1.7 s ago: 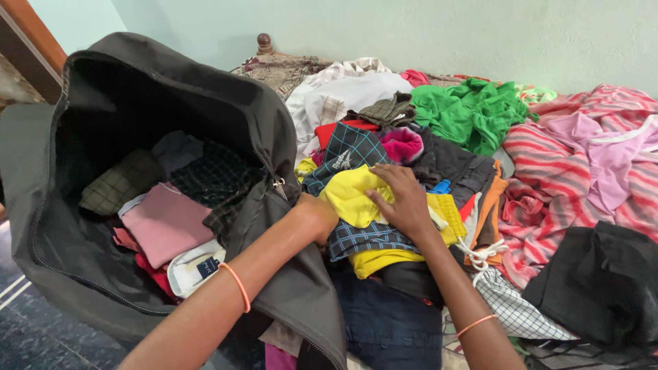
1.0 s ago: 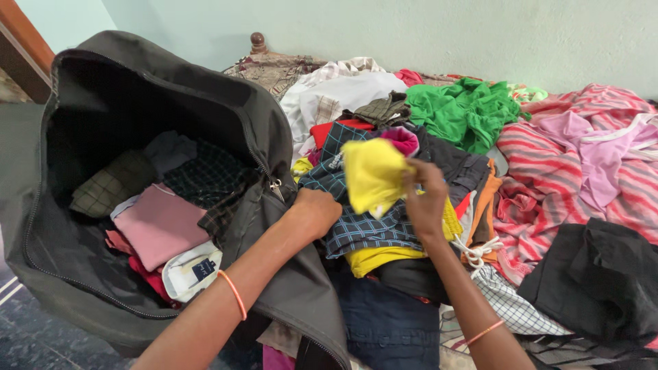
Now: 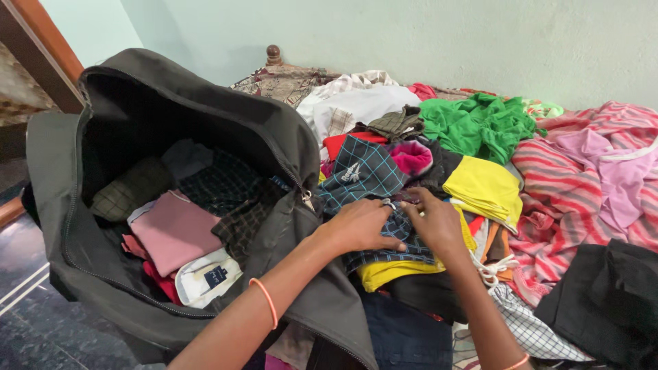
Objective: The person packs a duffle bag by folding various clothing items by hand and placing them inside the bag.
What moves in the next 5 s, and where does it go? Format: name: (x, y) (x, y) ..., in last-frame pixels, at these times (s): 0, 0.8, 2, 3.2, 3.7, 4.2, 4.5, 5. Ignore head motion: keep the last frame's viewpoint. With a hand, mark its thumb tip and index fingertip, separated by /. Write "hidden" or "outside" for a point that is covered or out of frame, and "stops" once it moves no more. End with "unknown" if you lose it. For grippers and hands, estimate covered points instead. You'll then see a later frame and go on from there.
navy folded trousers: (406, 334) (406, 334) outside (526, 321) (419, 277) (304, 274) (221, 258) (40, 188)
left hand: (401, 249)/(384, 216) (394, 231)/(389, 214) outside/(424, 347) outside/(526, 364) (458, 289)/(432, 211) (257, 260)/(280, 218) (217, 282)/(245, 242) outside
right hand: (403, 205)/(411, 193) (422, 208)/(418, 202) (443, 365)/(443, 339) (484, 292)/(456, 274) (336, 297)/(327, 214) (284, 259)/(283, 195) outside/(193, 294) (184, 221)/(93, 177)

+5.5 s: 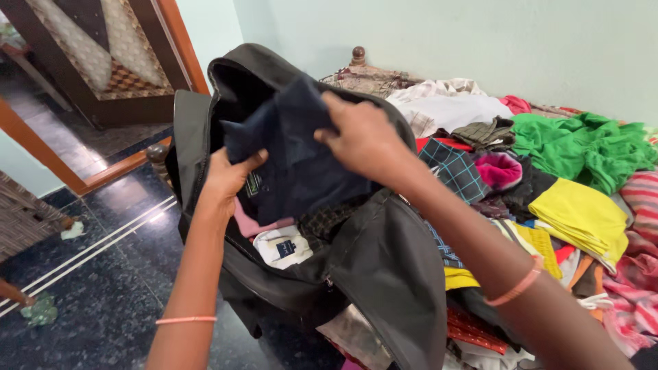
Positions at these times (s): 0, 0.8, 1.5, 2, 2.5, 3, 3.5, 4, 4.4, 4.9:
navy folded trousers: (296, 154) (289, 193) (289, 155) (288, 137) (283, 153) (280, 162) (282, 156) (285, 149) stops
black duffel bag: (303, 211) (303, 211) (302, 160) (302, 149) (318, 174) (318, 174) (318, 174) (307, 188) (317, 199) (314, 187)
left hand: (262, 152)/(253, 142) (262, 183)/(253, 164) (260, 89)/(258, 71) (261, 166)/(261, 163) (271, 138)/(270, 130) (270, 161)/(267, 154) (281, 166)/(275, 158) (365, 167)/(359, 139) (361, 270)/(338, 232) (280, 211)/(283, 205)
right hand: (318, 136)/(321, 101) (321, 187)/(329, 168) (291, 147)/(299, 144) (305, 118)/(284, 83) (273, 127)/(276, 126) (265, 147)/(267, 136) (278, 163)/(279, 157) (386, 120)/(383, 107) (414, 121)/(417, 100) (445, 126)/(446, 108)

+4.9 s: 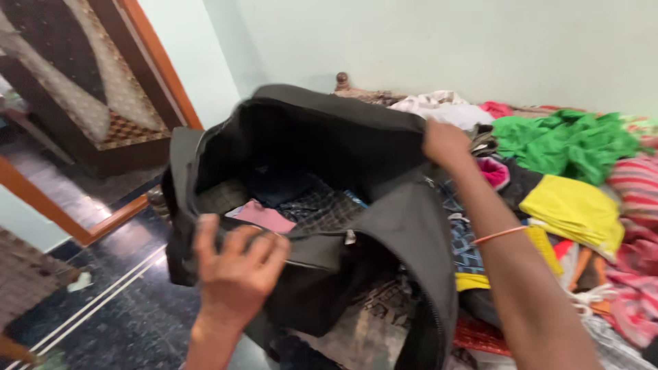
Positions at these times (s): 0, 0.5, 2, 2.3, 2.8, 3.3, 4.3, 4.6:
black duffel bag: (308, 216) (308, 213) (312, 211) (312, 205) (316, 205) (311, 205) stops
pink and black tie-dye garment: (493, 173) (493, 173) (493, 173) (493, 173) (493, 173) (493, 173) (509, 179) (499, 175)
left hand: (270, 245)/(273, 239) (207, 212)/(196, 177) (219, 158)/(203, 140) (222, 166)/(194, 142) (219, 170)/(186, 147) (266, 169)/(227, 123) (517, 185)/(514, 159) (503, 182)/(501, 164)
right hand: (430, 140)/(429, 123) (349, 136)/(323, 124) (380, 139)/(371, 119) (370, 137)/(359, 111) (409, 127)/(401, 95) (504, 167)/(502, 138) (508, 209)/(522, 187) (511, 209)/(523, 187)

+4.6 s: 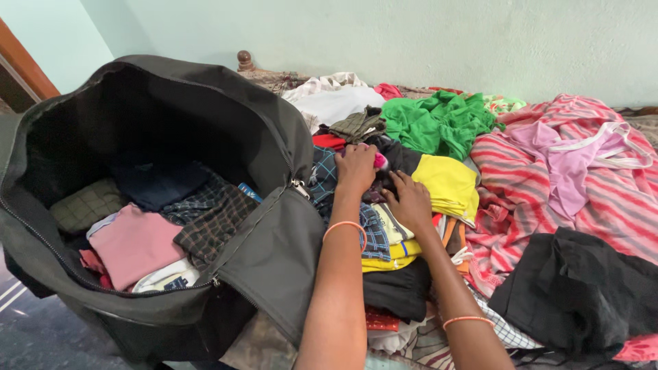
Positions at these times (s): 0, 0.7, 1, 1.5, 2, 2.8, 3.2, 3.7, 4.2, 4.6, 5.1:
pink and black tie-dye garment: (377, 161) (373, 123) (414, 130) (450, 214) (474, 189) (372, 180) (333, 192) (281, 199) (185, 141) (166, 168) (162, 193)
left hand: (377, 168)/(374, 152) (391, 85)/(377, 74) (436, 66)/(417, 53) (500, 161)/(498, 139) (483, 197)/(467, 156) (333, 116)/(352, 119) (302, 109)/(325, 128) (210, 120)/(275, 133) (150, 198)/(108, 121) (115, 150)/(98, 135) (111, 177)/(105, 165)
right hand: (384, 192)/(393, 172) (385, 191)/(390, 172) (453, 180)/(451, 173) (475, 206)/(449, 184) (489, 192)/(450, 150) (339, 123)/(346, 73) (315, 134)/(332, 40) (264, 110)/(288, 67) (197, 23)/(232, 3) (191, 138)/(190, 102) (184, 161)/(178, 141)

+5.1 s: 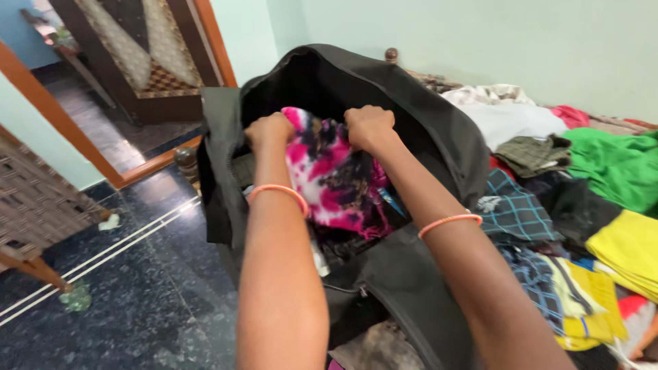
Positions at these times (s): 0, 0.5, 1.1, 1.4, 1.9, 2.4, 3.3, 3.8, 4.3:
pink and black tie-dye garment: (331, 175) (276, 162) (283, 167) (279, 167) (287, 174) (280, 187) stops
dark shorts with teal checks: (514, 214) (514, 214) (514, 214) (514, 214) (514, 214) (514, 214) (514, 208) (514, 205) (553, 205)
left hand: (287, 147)/(283, 134) (260, 167)/(251, 157) (252, 148)/(236, 135) (279, 165)/(262, 154) (289, 180)/(269, 170) (322, 220)/(309, 208) (580, 212)/(579, 177) (515, 248)/(500, 203) (540, 203)/(521, 195)
right hand: (355, 148)/(353, 126) (295, 126)/(294, 125) (248, 205)/(246, 187) (262, 214)/(258, 199) (282, 235)/(278, 222) (322, 262)/(315, 241) (538, 244)/(540, 219) (524, 257)/(571, 222) (531, 258)/(576, 230)

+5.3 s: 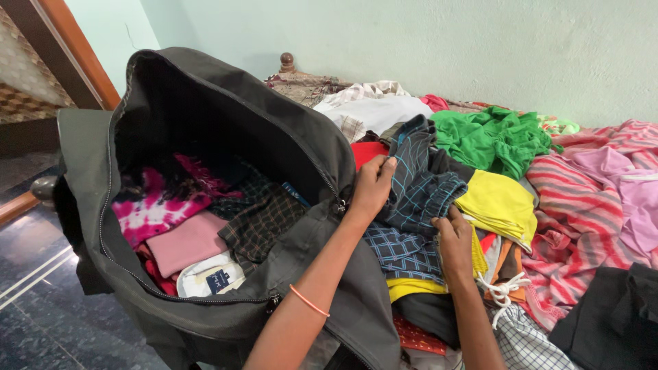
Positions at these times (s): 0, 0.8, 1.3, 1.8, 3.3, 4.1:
dark shorts with teal checks: (419, 183) (431, 189) (462, 210) (474, 215) (432, 193) (478, 193)
left hand: (393, 159)/(388, 173) (443, 242)/(438, 195) (433, 210)/(425, 203) (421, 197)/(413, 192) (416, 191)/(409, 159) (424, 196)/(419, 176)
right hand: (437, 221)/(432, 203) (450, 208)/(441, 204) (493, 221)/(483, 212) (506, 237)/(497, 214) (414, 245)/(464, 214) (522, 203)/(527, 192)

